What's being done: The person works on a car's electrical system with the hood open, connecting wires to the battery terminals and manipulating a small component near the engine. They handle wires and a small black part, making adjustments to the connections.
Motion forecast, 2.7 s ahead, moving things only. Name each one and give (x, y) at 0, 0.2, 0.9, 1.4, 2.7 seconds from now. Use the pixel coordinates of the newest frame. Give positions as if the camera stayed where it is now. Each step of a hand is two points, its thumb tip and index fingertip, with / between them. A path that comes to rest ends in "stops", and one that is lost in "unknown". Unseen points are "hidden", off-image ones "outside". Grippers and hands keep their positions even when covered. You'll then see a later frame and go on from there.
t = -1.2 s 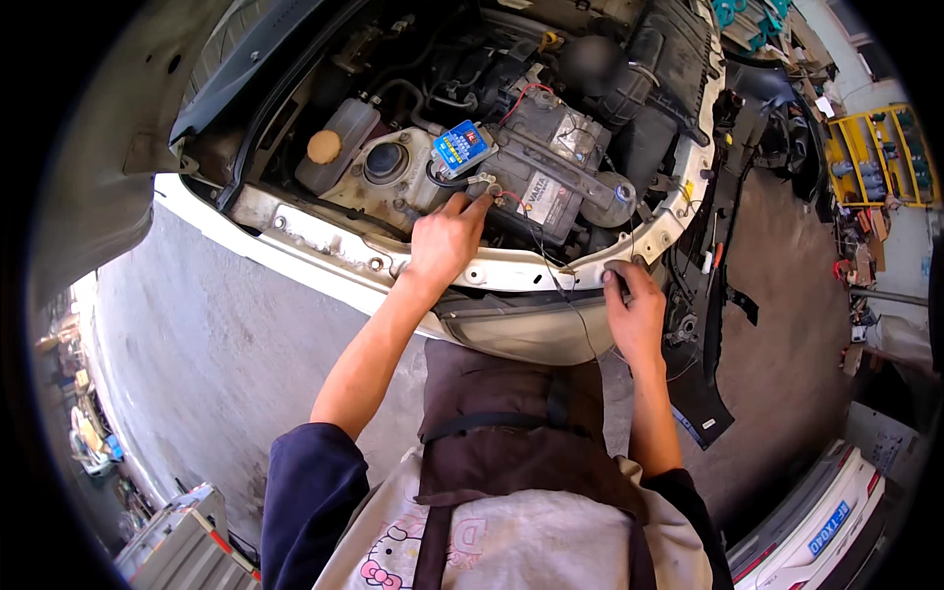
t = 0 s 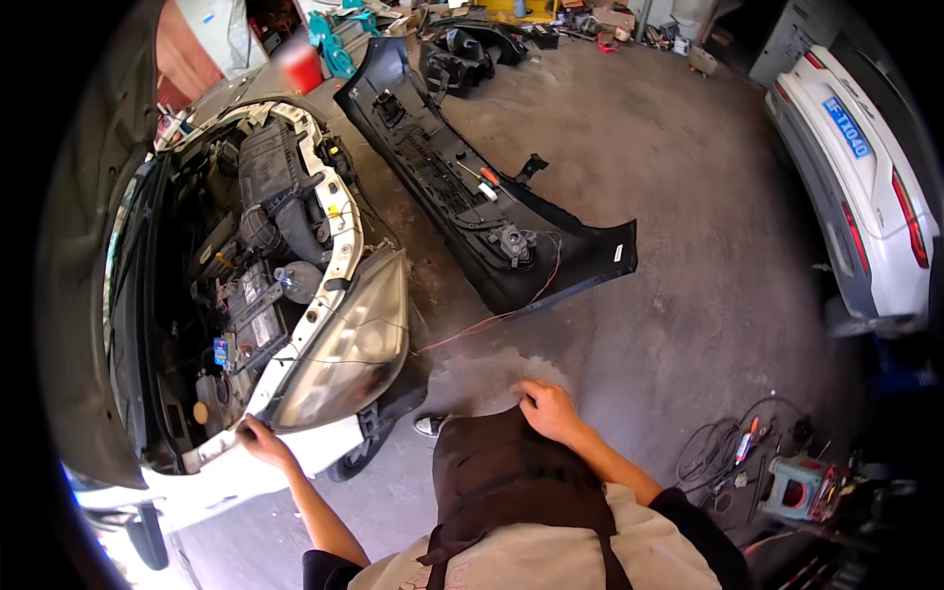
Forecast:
left hand: (244, 415)/(254, 422) (445, 400)/(445, 406) (710, 258)/(703, 258) (717, 207)/(711, 210) (820, 243)/(816, 242)
right hand: (518, 399)/(514, 388) (594, 395)/(589, 392) (703, 368)/(701, 372) (716, 354)/(714, 356) (727, 254)/(720, 256)

